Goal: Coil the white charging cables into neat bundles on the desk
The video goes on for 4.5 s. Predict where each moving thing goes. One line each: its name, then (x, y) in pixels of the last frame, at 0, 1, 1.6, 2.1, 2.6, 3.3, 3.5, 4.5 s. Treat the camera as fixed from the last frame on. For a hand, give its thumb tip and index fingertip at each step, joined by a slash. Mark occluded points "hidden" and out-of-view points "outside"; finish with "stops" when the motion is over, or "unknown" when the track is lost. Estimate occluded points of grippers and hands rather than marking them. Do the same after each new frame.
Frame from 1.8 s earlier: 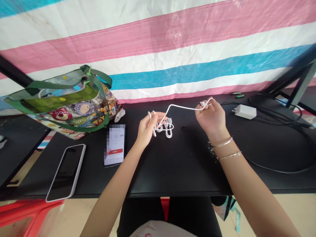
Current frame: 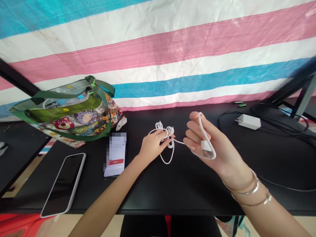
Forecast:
white USB charging cable: (178, 142) (175, 135) (179, 130) (178, 133) (177, 142) stops
left hand: (169, 139)/(172, 138) (169, 139)/(168, 140) (167, 136)/(171, 137) (168, 139)/(170, 133) (177, 149)/(170, 149) (175, 143)/(177, 140) (174, 143)/(176, 141) (176, 148)/(175, 138)
right hand: (196, 111)/(194, 123) (180, 125)/(184, 123) (202, 118)/(198, 123) (200, 120)/(197, 124) (190, 125)/(189, 130) (186, 127)/(179, 128) (189, 124)/(184, 129) (185, 127)/(181, 130)

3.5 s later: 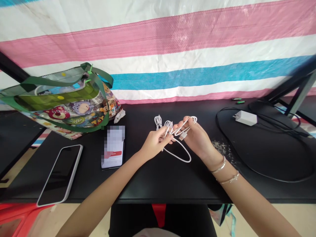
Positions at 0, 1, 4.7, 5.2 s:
right hand: (189, 116)/(184, 121) (185, 119)/(180, 123) (186, 127)/(180, 130) (192, 121)/(188, 125)

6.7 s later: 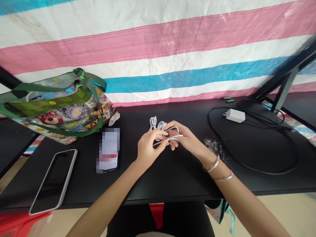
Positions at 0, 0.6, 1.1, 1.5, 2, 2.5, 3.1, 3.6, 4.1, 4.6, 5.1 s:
white USB charging cable: (169, 137) (167, 141) (163, 138) (165, 138) (164, 137) (163, 136) (164, 138) (166, 134) (174, 128) (183, 119) (182, 119)
left hand: (164, 137)/(167, 136) (166, 144)/(165, 138) (160, 139)/(164, 139) (161, 139)/(165, 136) (161, 137)/(165, 135) (159, 136)/(164, 135) (158, 136)/(164, 134) (158, 135)/(164, 130) (157, 133)/(162, 131) (154, 132)/(158, 129) (159, 136)/(164, 136)
right hand: (166, 133)/(164, 132) (165, 130)/(163, 136) (165, 139)/(160, 135) (164, 132)/(161, 133) (166, 130)/(162, 133) (166, 127)/(164, 132) (165, 127)/(164, 132) (175, 121)/(170, 127) (189, 115)/(182, 120) (208, 104)/(202, 111) (205, 104)/(199, 112)

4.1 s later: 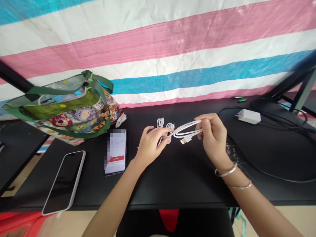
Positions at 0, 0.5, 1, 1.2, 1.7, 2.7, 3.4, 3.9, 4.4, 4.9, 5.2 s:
white USB charging cable: (186, 130) (195, 121) (193, 121) (187, 125) (177, 134) (174, 139) (174, 139) (171, 135) (163, 131) (166, 133) (168, 133)
left hand: (166, 135)/(172, 133) (163, 134)/(167, 131) (168, 138)/(173, 138) (172, 142)/(175, 142) (167, 135)/(170, 134) (167, 136)/(176, 137) (167, 137)/(175, 135) (163, 132)/(171, 133) (156, 124)/(162, 127) (157, 125)/(163, 128) (159, 126)/(165, 128)
right hand: (204, 117)/(195, 122) (226, 105)/(216, 113) (221, 106)/(213, 113) (212, 109)/(205, 116) (196, 117)/(190, 122) (186, 123)/(180, 127) (186, 125)/(180, 129) (188, 125)/(178, 125) (174, 145)/(172, 144) (175, 137)/(176, 141) (178, 135)/(179, 137)

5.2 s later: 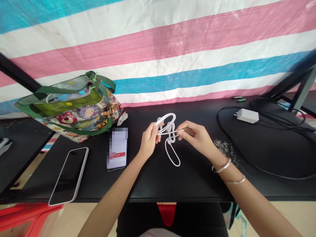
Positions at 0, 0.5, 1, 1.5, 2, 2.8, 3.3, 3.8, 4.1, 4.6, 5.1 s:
white USB charging cable: (167, 130) (167, 128) (171, 123) (174, 124) (170, 123) (171, 132) (168, 132) stops
left hand: (158, 123)/(165, 126) (159, 123)/(166, 125) (161, 124)/(167, 123) (165, 128)/(171, 129) (157, 125)/(163, 126) (163, 132)/(172, 132) (160, 130)/(167, 130) (161, 129)/(166, 132) (164, 130)/(168, 133) (163, 130)/(168, 130) (165, 131)/(161, 130)
right hand: (176, 131)/(177, 134) (178, 131)/(180, 134) (181, 131)/(177, 135) (186, 127)/(181, 130) (182, 127)/(186, 117) (182, 127)/(172, 128) (180, 128)/(168, 129) (174, 133)/(166, 131) stops

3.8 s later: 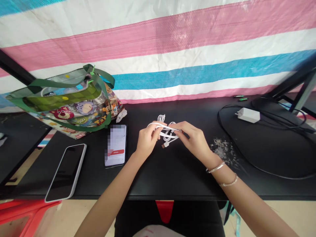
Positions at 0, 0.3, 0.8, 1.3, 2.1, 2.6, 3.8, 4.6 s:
white USB charging cable: (166, 130) (166, 131) (165, 131) (167, 132) (170, 132) (170, 131) (173, 133) (177, 137)
left hand: (161, 126)/(166, 130) (164, 127)/(168, 131) (163, 127)/(168, 128) (165, 129)/(161, 127) (162, 128)/(166, 123) (160, 126)/(162, 128) (165, 128)/(172, 127) (169, 132)/(179, 135)
right hand: (174, 131)/(166, 129) (174, 130)/(166, 129) (172, 132)/(165, 131) (173, 130)/(166, 130) (177, 129)/(168, 128) (175, 129)/(169, 129) (183, 126)/(175, 128) (181, 128)/(176, 133)

